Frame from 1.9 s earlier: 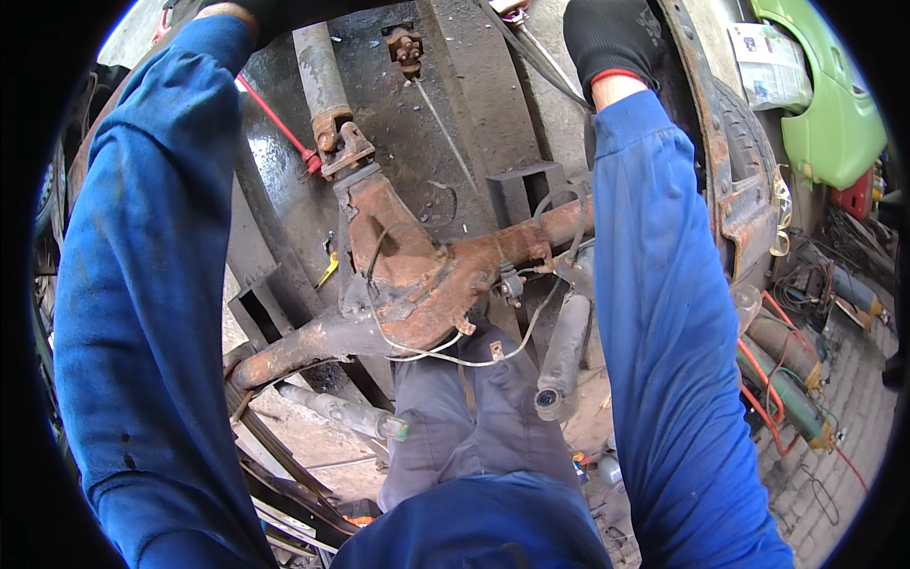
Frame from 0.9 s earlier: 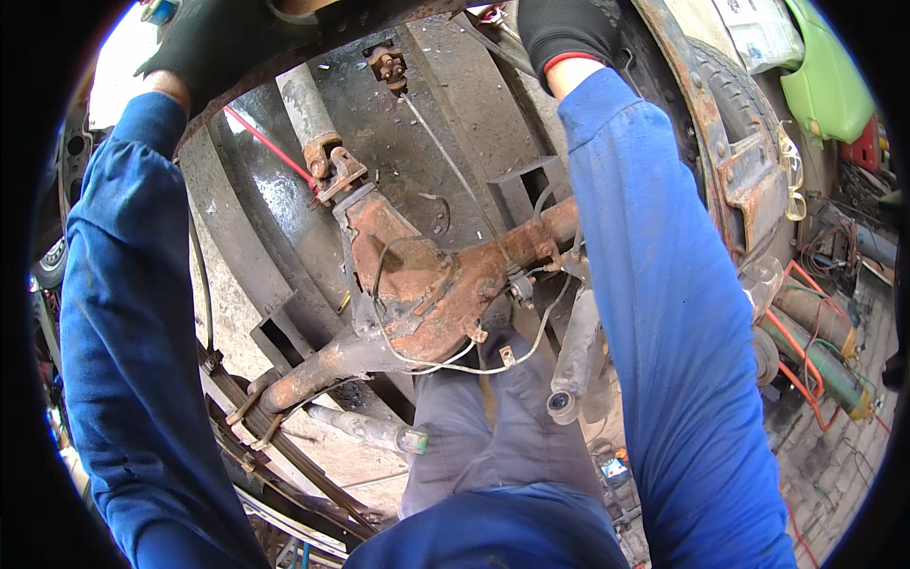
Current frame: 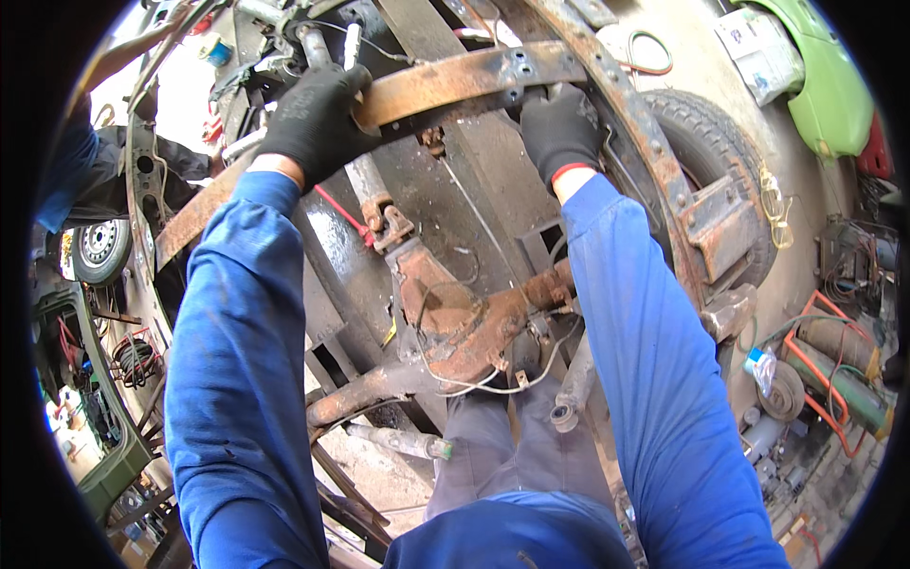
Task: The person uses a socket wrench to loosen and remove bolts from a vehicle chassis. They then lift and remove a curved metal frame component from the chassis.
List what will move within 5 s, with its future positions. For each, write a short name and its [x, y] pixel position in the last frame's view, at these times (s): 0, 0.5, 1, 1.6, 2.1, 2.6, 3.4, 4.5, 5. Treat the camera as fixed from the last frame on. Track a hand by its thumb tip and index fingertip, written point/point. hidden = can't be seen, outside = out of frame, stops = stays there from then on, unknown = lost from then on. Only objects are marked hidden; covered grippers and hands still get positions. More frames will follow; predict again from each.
steel-handled sledgehammer: [728, 316] [728, 316] [728, 316] [728, 316] [728, 316] [728, 351] outside [584, 29] [750, 329]
chrome socket wrench with sliding handle: [327, 92] [335, 91] [341, 91] [329, 88] [334, 70] [335, 86] [338, 111] [357, 132] [333, 116]
left hand: [374, 125]/[362, 89] [372, 125]/[365, 93] [366, 130]/[364, 104] [356, 134]/[357, 102] [355, 135]/[354, 100] [345, 126]/[339, 94] [369, 129]/[369, 108] [384, 153]/[385, 127] [390, 125]/[371, 102]
right hand: [528, 88]/[536, 99] [470, 92]/[473, 50] [479, 100]/[480, 67] [448, 99]/[449, 45] [681, 407]/[728, 368] [699, 420]/[701, 388] [615, 36]/outside [645, 82]/[621, 28] [740, 415]/[755, 367]

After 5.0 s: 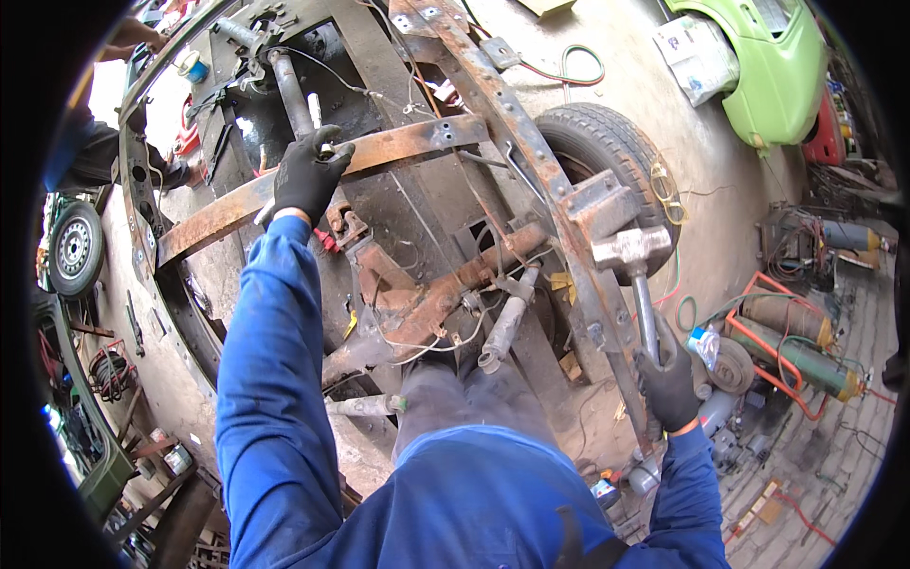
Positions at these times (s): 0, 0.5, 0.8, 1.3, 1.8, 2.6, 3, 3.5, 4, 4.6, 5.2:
steel-handled sledgehammer: [640, 284] [622, 306] [617, 292] [612, 275] [622, 286] [633, 275] [633, 275] [633, 275] hidden hidden hidden
chrome socket wrench with sliding handle: [313, 142] [448, 313] [454, 354] [421, 423] [415, 453] [415, 506] [400, 450] [340, 395] [334, 381] [323, 382] [330, 379]
left hand: [353, 150]/[339, 132] [473, 314]/[462, 298] [479, 368]/[467, 348] [451, 423]/[433, 409] [434, 454]/[422, 439] [441, 525]/[396, 491] [351, 520]/[332, 508] [278, 461]/[281, 459] [284, 461]/[287, 460] stops
right hand: [637, 351]/[650, 315] [626, 365]/[634, 347] [626, 347]/[638, 320] [620, 341]/[638, 310] [622, 352]/[635, 321] [433, 504]/[404, 494] [385, 456]/[378, 441] [323, 391]/[327, 388] [317, 376]/[320, 380] [303, 383]/[309, 379] [316, 376]/[319, 381]

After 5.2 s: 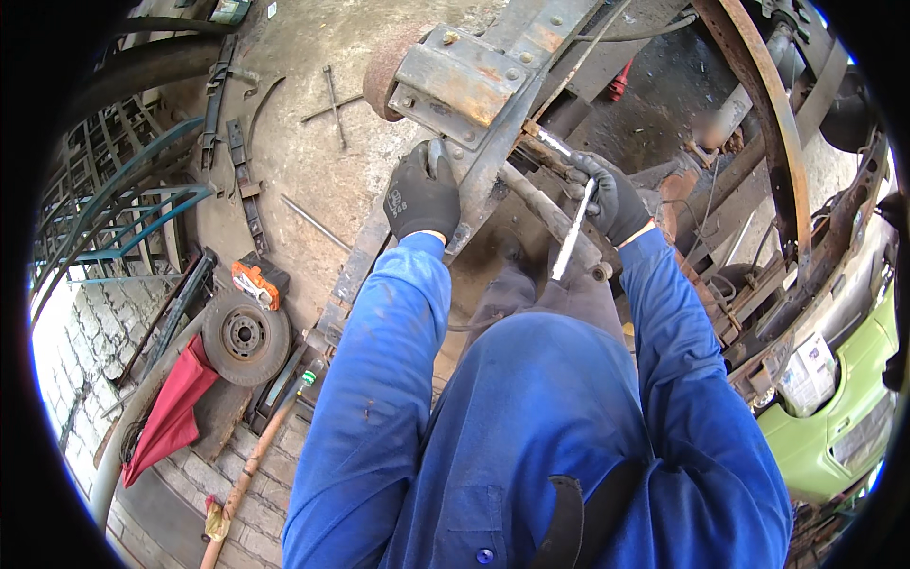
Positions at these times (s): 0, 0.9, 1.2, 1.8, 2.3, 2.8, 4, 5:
chrome socket wrench with sliding handle: [586, 178] [566, 183] [563, 175] [566, 176] [573, 175] [580, 177] [563, 177] [569, 177]
left hand: [437, 149]/[425, 149] [431, 145]/[418, 145] [395, 144]/[407, 132] [546, 221]/[540, 221] [554, 224]/[542, 223] [583, 226]/[565, 216] [546, 243]/[531, 220] [542, 240]/[527, 226]
right hand: [581, 157]/[570, 160] [559, 155]/[553, 169] [551, 148]/[546, 162] [558, 147]/[551, 164] [563, 157]/[564, 167] [568, 146]/[559, 164] [547, 141]/[546, 150] [559, 161]/[564, 158]

